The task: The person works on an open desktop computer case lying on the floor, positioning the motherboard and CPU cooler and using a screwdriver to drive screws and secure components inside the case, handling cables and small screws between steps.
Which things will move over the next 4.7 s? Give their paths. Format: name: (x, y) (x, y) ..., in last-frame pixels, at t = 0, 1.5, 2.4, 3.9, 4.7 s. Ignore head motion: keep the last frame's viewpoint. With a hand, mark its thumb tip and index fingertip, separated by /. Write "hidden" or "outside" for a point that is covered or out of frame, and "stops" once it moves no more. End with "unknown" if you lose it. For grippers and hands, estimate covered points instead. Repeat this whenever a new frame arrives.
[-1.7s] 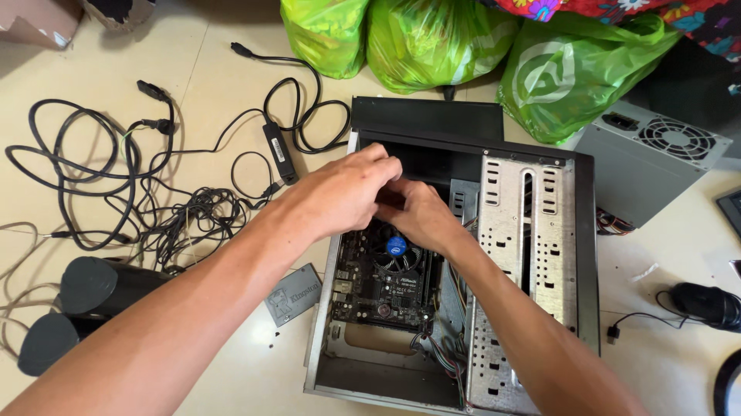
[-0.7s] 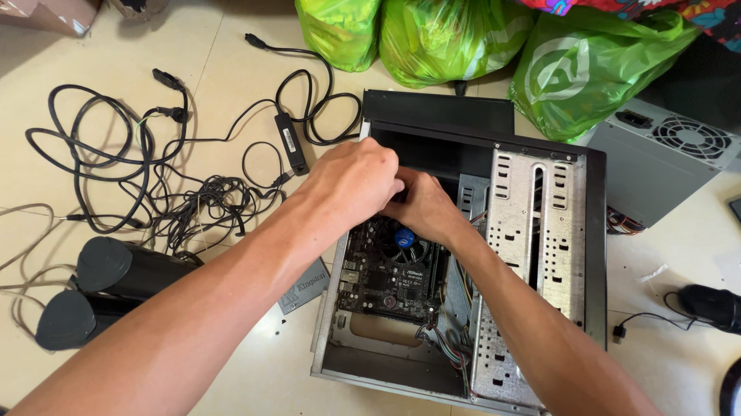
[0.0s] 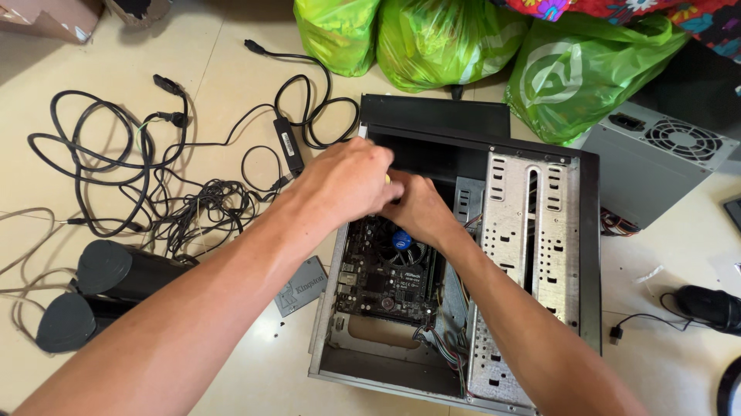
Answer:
yellow and black screwdriver: (388, 180) hidden hidden (452, 188) (512, 235)
left hand: (384, 187)/(375, 185) (381, 189)/(378, 187) (374, 190)/(380, 182) (289, 223)/(293, 219) (375, 263)/(380, 247)
right hand: (376, 208)/(384, 192) (373, 210)/(376, 196) (376, 212)/(378, 199) (420, 204)/(422, 191) (474, 246)/(454, 225)

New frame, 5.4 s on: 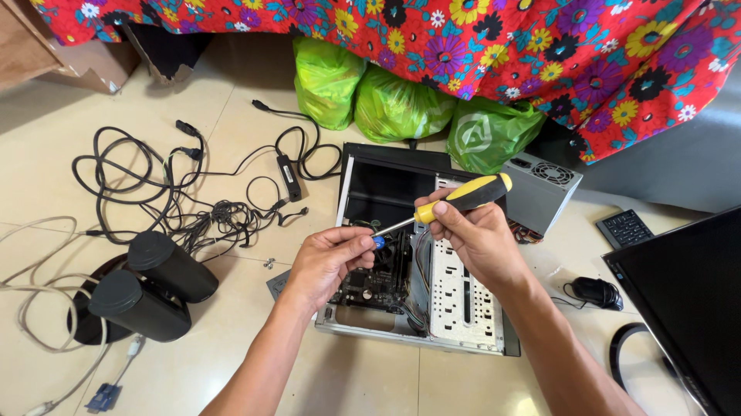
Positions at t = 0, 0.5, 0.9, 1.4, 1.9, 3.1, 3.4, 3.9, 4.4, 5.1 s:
yellow and black screwdriver: (452, 202) (457, 207) (460, 202) (459, 201) (437, 203) (430, 197) (429, 198) (432, 203) (433, 207) hidden
left hand: (364, 239)/(370, 233) (370, 240)/(375, 233) (382, 239)/(385, 234) (385, 241)/(385, 230) (446, 218)/(443, 167) (432, 206)/(435, 190) (432, 206)/(435, 190) (424, 210)/(440, 199) (423, 213)/(443, 203) (429, 211)/(428, 206)
right hand: (441, 206)/(429, 199) (435, 204)/(432, 211) (438, 199)/(435, 207) (437, 199)/(437, 205) (426, 223)/(434, 213) (457, 241)/(458, 218) unknown

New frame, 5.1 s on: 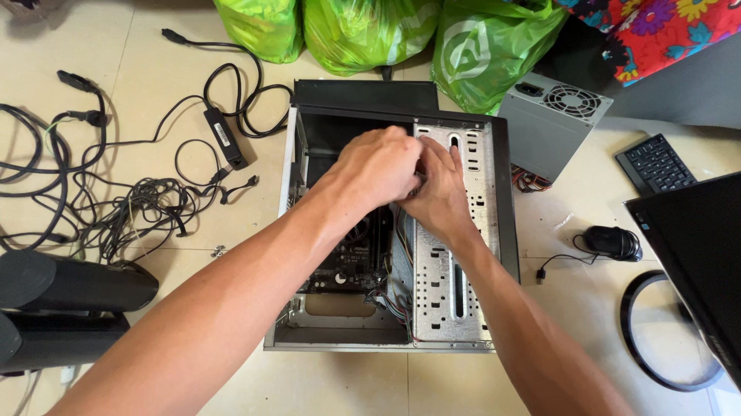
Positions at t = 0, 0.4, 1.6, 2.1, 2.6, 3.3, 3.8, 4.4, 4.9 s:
left hand: (405, 180)/(404, 171) (403, 179)/(404, 172) (399, 173)/(396, 168) (402, 159)/(404, 165) (395, 166)/(397, 167) (395, 167)/(399, 166) (405, 170)/(407, 165) (398, 171)/(386, 161) (390, 168)/(393, 159)
right hand: (391, 190)/(414, 144) (392, 187)/(410, 147) (393, 183)/(402, 144) (391, 189)/(402, 147) (390, 182)/(402, 142) (387, 186)/(401, 140) (436, 163)/(434, 124) (449, 184)/(439, 161) (449, 183)/(441, 159)

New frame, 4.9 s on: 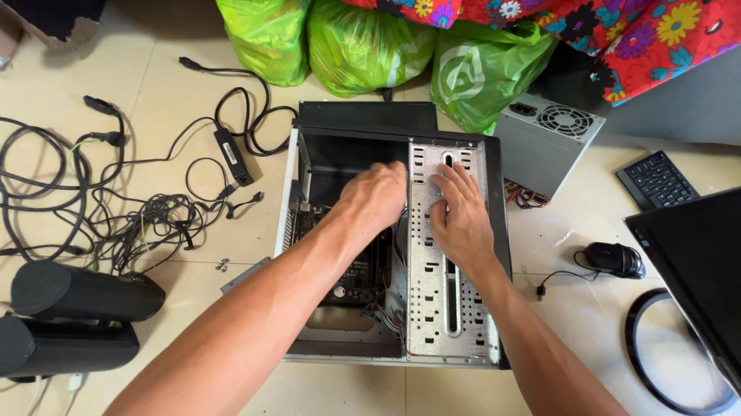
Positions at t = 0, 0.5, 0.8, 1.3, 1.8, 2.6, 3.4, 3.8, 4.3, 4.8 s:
yellow and black screwdriver: hidden hidden (303, 161) (147, 226) (211, 268) (225, 266) (263, 243) (245, 234) (269, 243) (249, 274)
left hand: (388, 186)/(391, 178) (395, 181)/(395, 180) (314, 168)/(301, 158) (174, 224)/(160, 223) (250, 256)/(245, 244) (260, 239)/(265, 235) (263, 250)/(262, 244) (259, 238)/(246, 226) (308, 236)/(310, 232) (292, 253)/(296, 244)
right hand: (444, 201)/(436, 178) (443, 202)/(435, 179) (445, 200)/(439, 179) (361, 240)/(378, 190) (352, 280)/(370, 214) (387, 266)/(401, 216) (403, 260)/(408, 225) (402, 247)/(403, 218) (325, 247)/(327, 214) (309, 263)/(303, 242)

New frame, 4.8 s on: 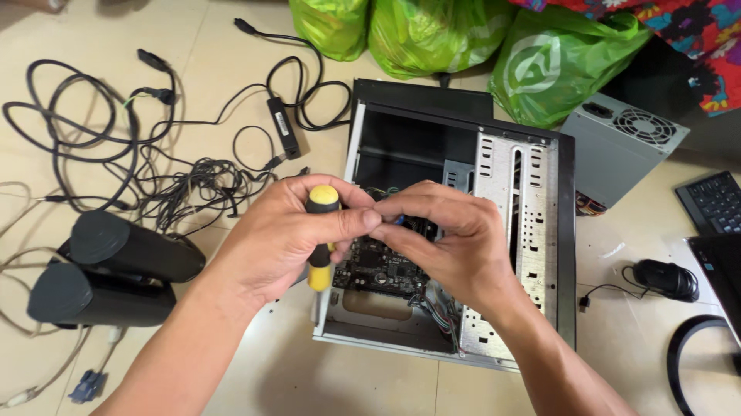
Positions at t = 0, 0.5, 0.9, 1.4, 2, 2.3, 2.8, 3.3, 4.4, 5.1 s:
yellow and black screwdriver: (322, 237) (316, 239) (225, 208) (276, 248) (285, 264) (306, 260) (328, 266) (321, 261) (414, 229) (377, 245)
small silver screw: hidden (376, 200) (397, 227) (419, 253) (434, 259) (446, 254) (454, 259) (454, 262) hidden hidden
left hand: (370, 220)/(370, 213) (363, 212)/(360, 213) (130, 112)/(186, 155) (224, 200)/(248, 210) (219, 225)/(247, 225) (255, 228)/(275, 226) (282, 248)/(303, 263) (275, 254)/(293, 248) (428, 234)/(409, 206) (388, 247)/(370, 228)
right hand: (380, 234)/(379, 211) (378, 222)/(381, 212) (441, 233)/(439, 227) (432, 258)/(428, 252) (443, 268)/(441, 260) (453, 263)/(453, 252) (460, 267)/(457, 257) (450, 275)/(453, 243) (399, 336)/(409, 322) (468, 282)/(464, 291)

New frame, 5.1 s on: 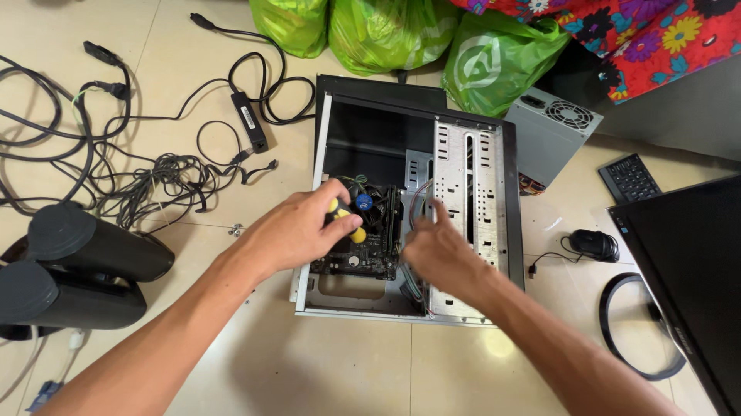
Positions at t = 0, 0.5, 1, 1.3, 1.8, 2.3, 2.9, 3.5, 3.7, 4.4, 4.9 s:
yellow and black screwdriver: (346, 221) (376, 240) (392, 251) hidden hidden hidden hidden (423, 257) (414, 260) (414, 249) (413, 251)
left hand: (357, 221)/(339, 206) (388, 247)/(376, 225) (398, 260)/(393, 237) (400, 267)/(395, 243) (404, 273)/(399, 253) (392, 268)/(408, 254) (397, 272)/(418, 245) (417, 275)/(411, 253) (411, 269)/(412, 245) (419, 270)/(415, 247) (425, 265)/(417, 247)
right hand: (429, 253)/(426, 263) (425, 242)/(425, 239) (424, 236)/(427, 231) (429, 235)/(428, 230) (427, 234)/(427, 223) (430, 239)/(423, 229) (427, 285)/(429, 252) (422, 266)/(431, 253) (423, 274)/(414, 252) (419, 264)/(422, 253) (413, 269)/(411, 250)

